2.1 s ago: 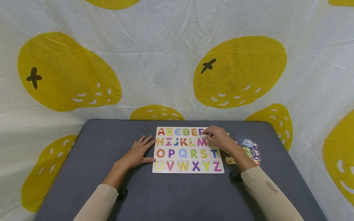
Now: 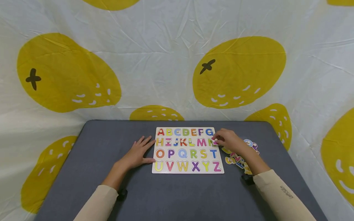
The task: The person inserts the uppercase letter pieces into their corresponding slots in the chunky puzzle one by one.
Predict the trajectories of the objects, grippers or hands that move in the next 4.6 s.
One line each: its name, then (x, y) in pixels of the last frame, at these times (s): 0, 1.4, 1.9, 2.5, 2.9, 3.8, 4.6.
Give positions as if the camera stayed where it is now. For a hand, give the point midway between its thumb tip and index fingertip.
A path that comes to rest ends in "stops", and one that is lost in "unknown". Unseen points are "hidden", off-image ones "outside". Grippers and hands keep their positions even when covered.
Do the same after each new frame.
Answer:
pink letter M piece: (216, 142) (200, 142) stops
green letter N piece: (225, 135) (225, 135) (225, 134) (224, 134) (224, 134) (222, 139) (212, 142)
right hand: (218, 141) (204, 142) (214, 137) (229, 134) (228, 134) (226, 139) (217, 143)

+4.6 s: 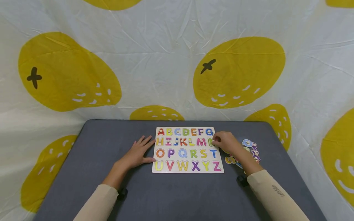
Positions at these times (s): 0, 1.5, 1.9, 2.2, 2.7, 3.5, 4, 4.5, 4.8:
orange letter O piece: (238, 150) (238, 150) (238, 150) (238, 149) (238, 146) (212, 145) (188, 147) (167, 152) (160, 153)
right hand: (217, 143) (235, 144) (244, 147) (243, 151) (241, 148) (215, 146) (189, 148) (167, 152) (163, 153)

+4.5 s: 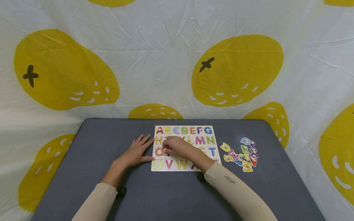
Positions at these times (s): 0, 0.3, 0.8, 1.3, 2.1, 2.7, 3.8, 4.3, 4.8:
orange letter O piece: (166, 150) (159, 152) stops
purple letter P piece: (253, 144) (253, 144) (253, 144) (253, 144) (253, 144) (253, 144) (256, 143) (244, 140) (222, 141)
right hand: (167, 151) (162, 152) (160, 153) (163, 149) (213, 137) (252, 137) (260, 142) (248, 140) (226, 142)

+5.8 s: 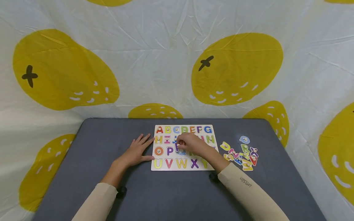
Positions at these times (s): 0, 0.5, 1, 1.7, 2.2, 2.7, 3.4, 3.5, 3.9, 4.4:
purple letter P piece: (178, 147) (170, 150) stops
light blue letter Q piece: (244, 140) (244, 140) (244, 140) (244, 140) (244, 140) (244, 140) (244, 138) (241, 138) (228, 137) (206, 141)
right hand: (180, 147) (172, 151) (172, 151) (204, 142) (235, 138) (247, 138) (248, 139) (246, 139) (232, 139) (208, 142)

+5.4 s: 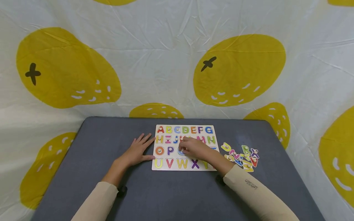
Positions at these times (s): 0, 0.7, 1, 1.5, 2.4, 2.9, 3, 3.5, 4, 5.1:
green letter R piece: (246, 149) (246, 149) (246, 149) (246, 149) (246, 149) (246, 149) (246, 149) (237, 145) (216, 147) (193, 150)
right hand: (184, 152) (183, 152) (183, 151) (197, 142) (246, 144) (249, 149) (250, 149) (242, 146) (220, 147) (196, 151)

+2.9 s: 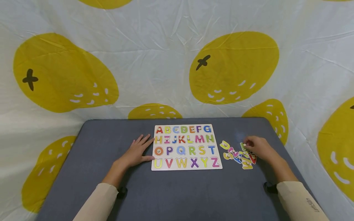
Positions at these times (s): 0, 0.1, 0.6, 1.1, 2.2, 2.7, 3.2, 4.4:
green letter R piece: (244, 146) (244, 146) (235, 143) (214, 145) (192, 149) stops
right hand: (248, 146) (248, 146) (240, 144) (218, 145) (195, 150) (196, 149) (213, 144) (232, 157)

